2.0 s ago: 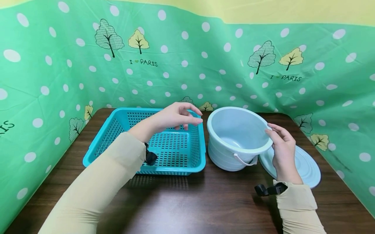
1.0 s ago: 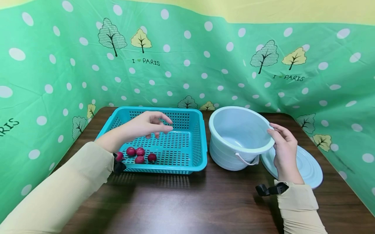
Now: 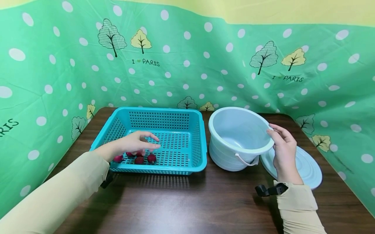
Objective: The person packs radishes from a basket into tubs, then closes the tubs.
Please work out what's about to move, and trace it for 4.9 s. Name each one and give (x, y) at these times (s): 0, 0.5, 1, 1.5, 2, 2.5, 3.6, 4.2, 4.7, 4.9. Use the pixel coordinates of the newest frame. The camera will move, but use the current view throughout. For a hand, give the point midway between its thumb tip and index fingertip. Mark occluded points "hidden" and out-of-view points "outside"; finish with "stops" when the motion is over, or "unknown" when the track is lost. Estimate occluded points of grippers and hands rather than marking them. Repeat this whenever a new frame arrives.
red radish: (152, 159) (152, 159) (152, 159) (153, 159) (153, 158) (156, 154) (166, 144) (173, 141) (186, 137) (190, 136)
left hand: (164, 144) (164, 153) (161, 157) (159, 160) (160, 160) (163, 157) (173, 147) (180, 143) (193, 140) (197, 138)

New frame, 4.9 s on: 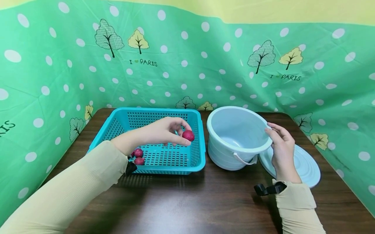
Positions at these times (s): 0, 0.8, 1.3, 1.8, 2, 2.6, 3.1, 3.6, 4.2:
red radish: (188, 136) (206, 127) (216, 124) (224, 120) (227, 120) (235, 120) (237, 121) (235, 122) (235, 130)
left hand: (196, 138) (214, 129) (224, 125) (231, 122) (235, 121) (243, 121) (246, 121) (243, 124) (243, 125)

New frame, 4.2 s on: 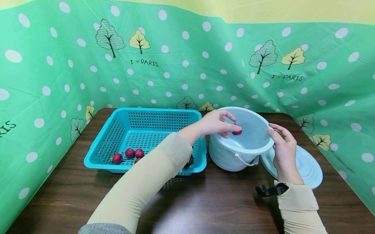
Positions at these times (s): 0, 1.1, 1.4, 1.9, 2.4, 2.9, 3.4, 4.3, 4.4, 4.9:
red radish: (237, 131) (231, 141) stops
left hand: (245, 125) (245, 120) (237, 114) (210, 105) (183, 108) (163, 118) (153, 131) (148, 144) (148, 146) (146, 151)

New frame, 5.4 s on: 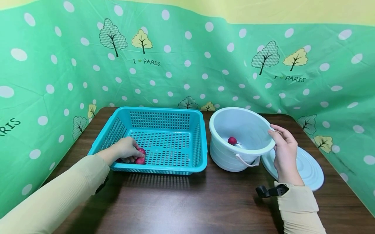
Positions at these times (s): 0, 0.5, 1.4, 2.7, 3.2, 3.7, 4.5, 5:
red radish: (141, 152) (146, 146) (162, 134) (219, 122) (233, 119) (240, 122) (240, 138) (241, 147)
left hand: (147, 155) (152, 148) (168, 135) (227, 123) (241, 120) (248, 123) (249, 127) (246, 122)

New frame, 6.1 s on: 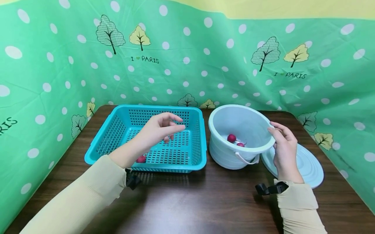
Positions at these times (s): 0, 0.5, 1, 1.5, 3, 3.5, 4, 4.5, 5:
red radish with green stem: (141, 159) (141, 159) (141, 159) (141, 159) (140, 159) (140, 159) (145, 153) (149, 143) (158, 136)
left hand: (188, 125) (169, 130) (157, 134) (154, 141) (151, 157) (145, 160) (154, 153) (158, 146) (167, 137)

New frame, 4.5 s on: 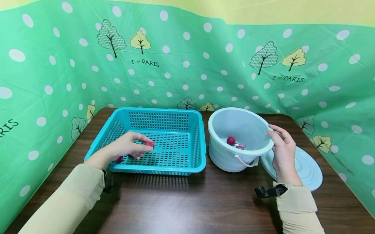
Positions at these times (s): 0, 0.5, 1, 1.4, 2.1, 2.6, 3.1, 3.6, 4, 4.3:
red radish with green stem: (149, 145) (158, 137) (173, 132) (182, 125) (205, 116) (219, 113) (231, 116) (234, 121) (234, 124) hidden
left hand: (158, 148) (167, 139) (182, 131) (192, 125) (216, 116) (231, 112) (242, 114) (245, 120) stops

